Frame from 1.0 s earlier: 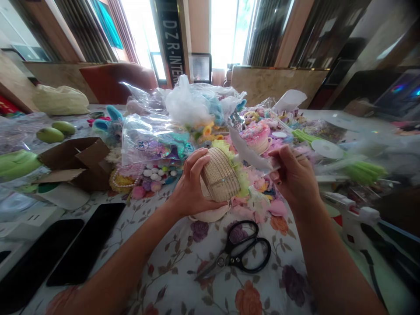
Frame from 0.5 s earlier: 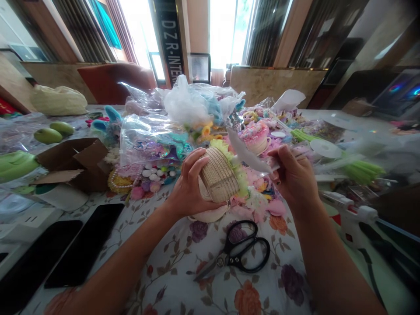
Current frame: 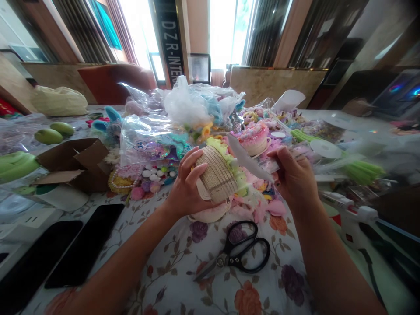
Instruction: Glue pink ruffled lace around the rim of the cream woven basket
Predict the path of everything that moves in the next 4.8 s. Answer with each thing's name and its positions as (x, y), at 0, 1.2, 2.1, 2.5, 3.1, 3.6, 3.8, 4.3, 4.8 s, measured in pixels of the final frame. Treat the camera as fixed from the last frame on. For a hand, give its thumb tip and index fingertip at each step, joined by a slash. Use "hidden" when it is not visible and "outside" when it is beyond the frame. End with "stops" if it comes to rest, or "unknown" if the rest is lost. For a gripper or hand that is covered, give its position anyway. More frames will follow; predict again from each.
cream woven basket with green ruffle: (218, 171) (210, 170) (216, 173) (215, 173) (216, 172) (216, 173) (214, 172) (212, 170) (210, 167)
translucent white strip: (249, 161) (234, 150) (240, 156) (244, 155) (243, 156) (243, 157) (245, 162) (248, 171) (251, 176)
left hand: (224, 200)/(211, 166) (218, 191)/(208, 164) (222, 200)/(212, 168) (224, 200)/(216, 167) (223, 198)/(215, 169) (222, 198)/(215, 169) (221, 195)/(215, 172) (217, 193)/(215, 177) (212, 188)/(215, 181)
right hand: (278, 145)/(269, 156) (268, 153)/(265, 156) (265, 154)/(261, 157) (265, 154)/(261, 157) (265, 155)/(260, 156) (264, 155)/(259, 157) (263, 155)/(259, 157) (261, 157)/(259, 159) (260, 158)/(259, 160)

